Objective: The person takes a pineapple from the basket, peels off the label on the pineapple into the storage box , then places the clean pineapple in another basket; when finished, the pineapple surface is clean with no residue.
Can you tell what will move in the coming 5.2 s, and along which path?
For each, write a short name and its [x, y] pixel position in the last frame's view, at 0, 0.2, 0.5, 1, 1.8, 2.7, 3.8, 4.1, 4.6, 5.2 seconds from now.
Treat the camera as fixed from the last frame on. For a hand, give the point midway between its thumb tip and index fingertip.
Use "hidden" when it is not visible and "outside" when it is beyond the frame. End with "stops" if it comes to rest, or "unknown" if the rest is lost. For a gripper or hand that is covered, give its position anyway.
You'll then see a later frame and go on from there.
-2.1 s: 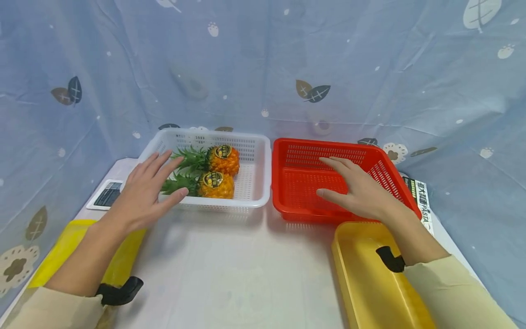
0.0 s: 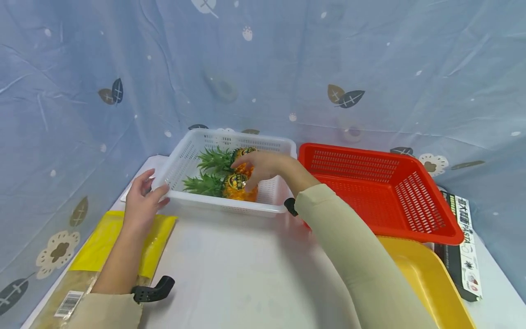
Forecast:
artificial pineapple: [232, 186] [232, 186] [232, 186] [231, 187] [232, 187] [231, 180] [259, 182] [267, 192] [283, 220] [288, 246]
round black and yellow label: [238, 181] [238, 181] [238, 181] [237, 181] [239, 183] [241, 172] [273, 172] [284, 183] [297, 211] [302, 237]
right hand: [238, 180] [238, 181] [237, 185] [239, 188] [240, 188] [241, 179] [272, 179] [284, 190] [299, 217] [299, 246]

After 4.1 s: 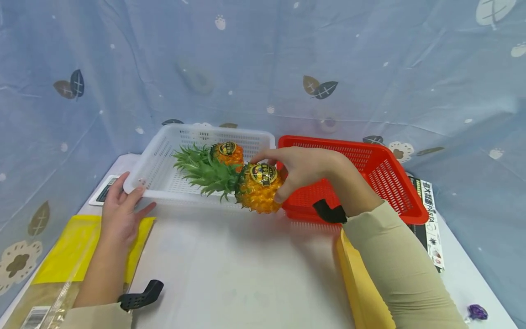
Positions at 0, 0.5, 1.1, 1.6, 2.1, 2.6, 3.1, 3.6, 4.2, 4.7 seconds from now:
artificial pineapple: [247, 185] [264, 212] [270, 237] [274, 251] [273, 256] stops
round black and yellow label: [264, 175] [277, 202] [282, 228] [287, 241] [287, 247] stops
left hand: [135, 177] [135, 178] [135, 178] [131, 179] [130, 178] [115, 166] [189, 186] [237, 219] [273, 253] [272, 255]
right hand: [264, 182] [280, 208] [282, 237] [288, 252] [291, 256] [289, 256] [290, 256] [290, 252] [290, 253] [284, 240]

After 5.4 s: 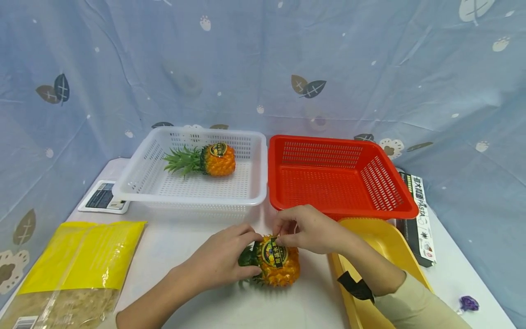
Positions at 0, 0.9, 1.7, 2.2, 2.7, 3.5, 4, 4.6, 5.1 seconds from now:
round black and yellow label: [275, 252] [288, 245] [327, 244] [350, 241] [358, 246] [349, 252] [348, 255] stops
right hand: [278, 244] [294, 236] [333, 236] [358, 234] [364, 240] [353, 245] [352, 246] [354, 247] [335, 237]

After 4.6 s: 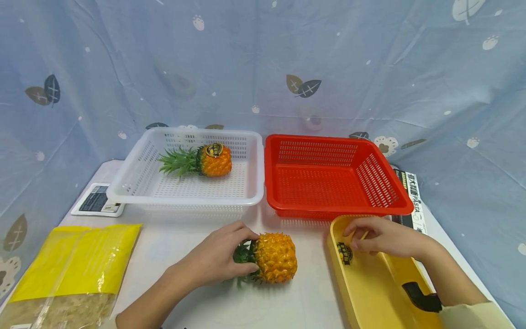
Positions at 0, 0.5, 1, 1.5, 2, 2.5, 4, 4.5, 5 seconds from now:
artificial pineapple: [262, 258] [261, 258] [261, 258] [262, 258] [262, 257] [262, 256] [306, 209] [322, 183] [332, 165]
left hand: [259, 255] [259, 255] [259, 255] [259, 256] [259, 256] [261, 252] [189, 198] [157, 188] [131, 189]
right hand: [351, 244] [332, 235] [297, 231] [278, 237] [271, 254] [274, 252] [325, 205] [338, 178] [350, 160]

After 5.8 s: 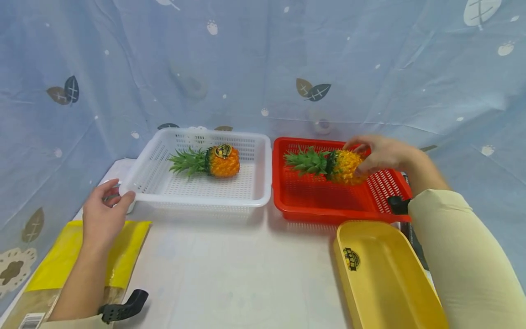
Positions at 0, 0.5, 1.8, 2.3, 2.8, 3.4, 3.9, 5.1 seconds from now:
right hand: [351, 162] [347, 167] [349, 166] [347, 163] [338, 153] [316, 147] [295, 141] [234, 132]

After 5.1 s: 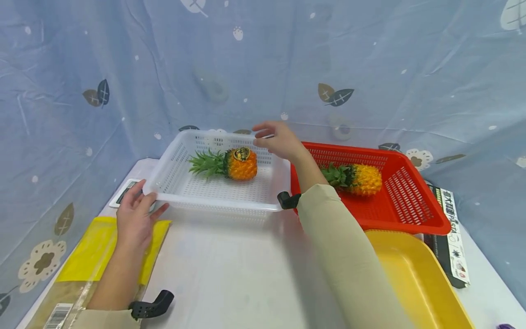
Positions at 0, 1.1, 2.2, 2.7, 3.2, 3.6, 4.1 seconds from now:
artificial pineapple: [233, 164] [233, 164] [235, 163] [234, 165] [232, 166] [232, 163] [226, 152]
right hand: [254, 135] [253, 145] [246, 161] [244, 163] [244, 162] [244, 158] [239, 147]

